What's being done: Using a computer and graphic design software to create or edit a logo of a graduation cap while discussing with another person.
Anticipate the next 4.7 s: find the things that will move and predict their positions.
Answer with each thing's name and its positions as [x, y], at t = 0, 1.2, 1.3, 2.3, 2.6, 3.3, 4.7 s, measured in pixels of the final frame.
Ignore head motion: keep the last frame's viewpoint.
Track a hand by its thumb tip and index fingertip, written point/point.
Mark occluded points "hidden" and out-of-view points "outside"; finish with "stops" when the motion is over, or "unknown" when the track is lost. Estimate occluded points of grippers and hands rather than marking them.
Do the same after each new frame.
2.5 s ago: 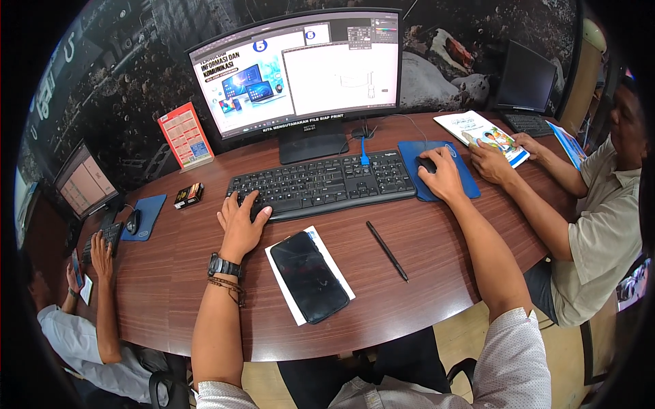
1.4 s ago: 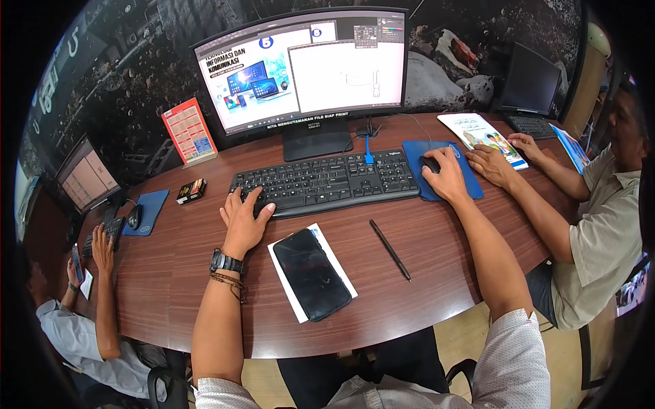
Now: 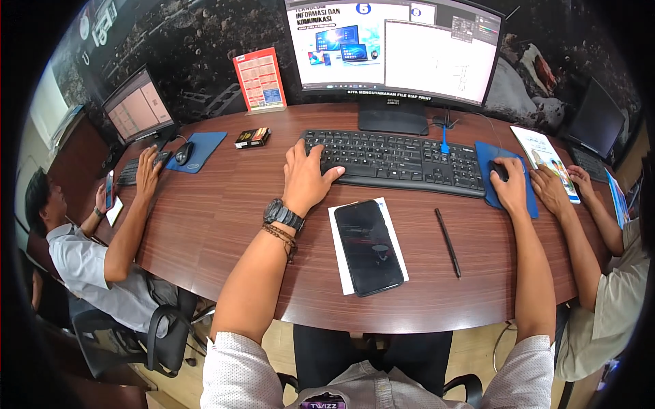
left hand: [338, 170]/[318, 148] [345, 177]/[330, 162] [345, 176]/[331, 162] unknown

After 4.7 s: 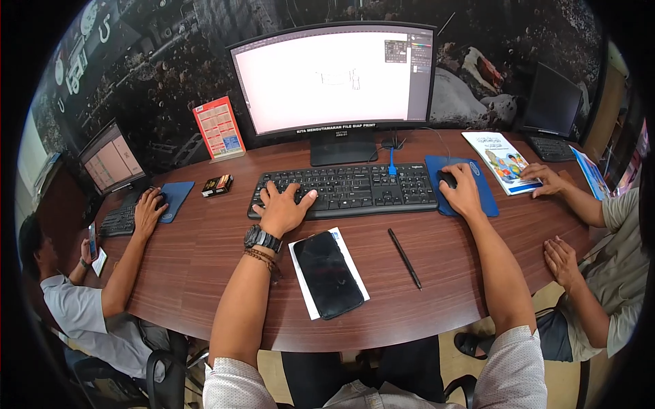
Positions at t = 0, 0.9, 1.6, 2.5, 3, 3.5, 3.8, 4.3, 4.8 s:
left hand: [316, 197]/[296, 187] [292, 197]/[264, 204] [293, 199]/[265, 205] [292, 200]/[264, 204] [286, 201]/[264, 202] [281, 200]/[254, 205] stops
right hand: [444, 183]/[446, 170] [447, 183]/[448, 171] [446, 183]/[447, 170] [443, 182]/[446, 170] [438, 182]/[442, 169] [438, 186]/[432, 187] [439, 186]/[432, 188] unknown

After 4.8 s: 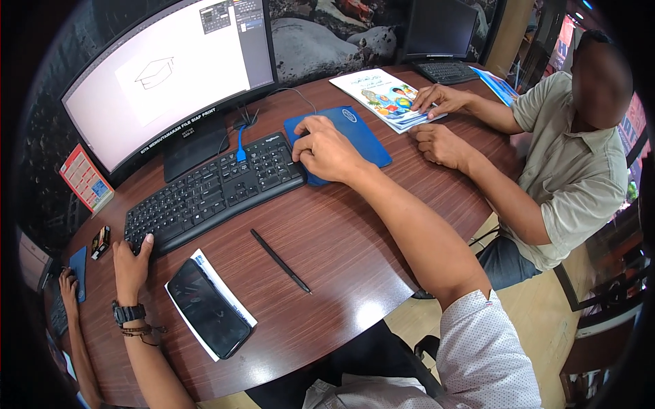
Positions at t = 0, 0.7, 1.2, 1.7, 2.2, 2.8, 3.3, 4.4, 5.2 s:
left hand: [149, 237]/[132, 251] [148, 238]/[131, 250] [157, 237]/[138, 246] [162, 234]/[144, 235] [165, 233]/[154, 224] [159, 236]/[142, 226] [165, 232]/[157, 227] [168, 235]/[145, 222] [167, 235]/[145, 224]
right hand: [305, 152]/[299, 158] [304, 154]/[299, 160] [306, 154]/[300, 158] [315, 140]/[313, 129] [311, 144]/[312, 129] stops

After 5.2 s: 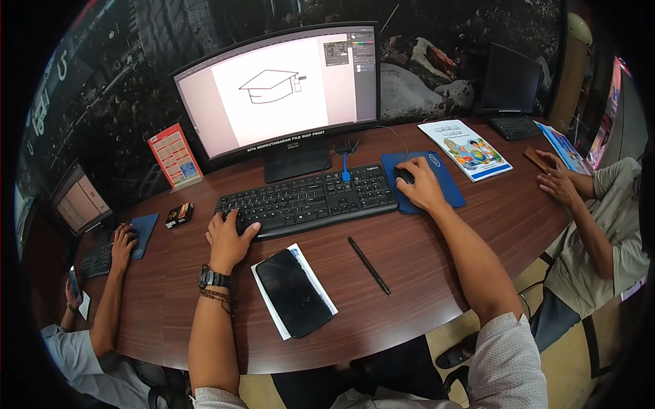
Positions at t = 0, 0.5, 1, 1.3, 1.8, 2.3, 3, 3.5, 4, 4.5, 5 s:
left hand: [258, 227]/[235, 212] [269, 221]/[249, 209] [246, 220]/[220, 228] [248, 220]/[222, 228] [247, 221]/[222, 229] [239, 220]/[215, 228] [240, 220]/[216, 228] [248, 222]/[225, 226] [249, 221]/[223, 229] [256, 223]/[243, 219] [257, 225]/[233, 212]
right hand: [400, 180]/[401, 167] [401, 181]/[401, 167] [401, 181]/[402, 168] [402, 181]/[403, 167] [402, 180]/[402, 167] [397, 179]/[398, 166] [399, 180]/[399, 167] [403, 181]/[403, 167] [399, 186]/[395, 188] [403, 178]/[403, 166] [402, 178]/[403, 166]

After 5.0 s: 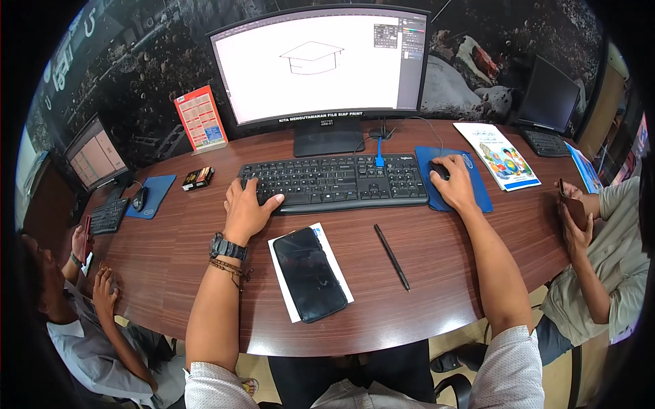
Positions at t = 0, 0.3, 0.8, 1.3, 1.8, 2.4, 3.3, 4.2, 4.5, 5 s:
right hand: [434, 173]/[437, 161] [435, 173]/[437, 161] [436, 174]/[437, 162] [435, 174]/[437, 161] [435, 173]/[437, 161] [435, 174]/[438, 161] [403, 195]/[390, 188] [403, 191]/[397, 182] [415, 176]/[418, 162] [421, 170]/[429, 157]

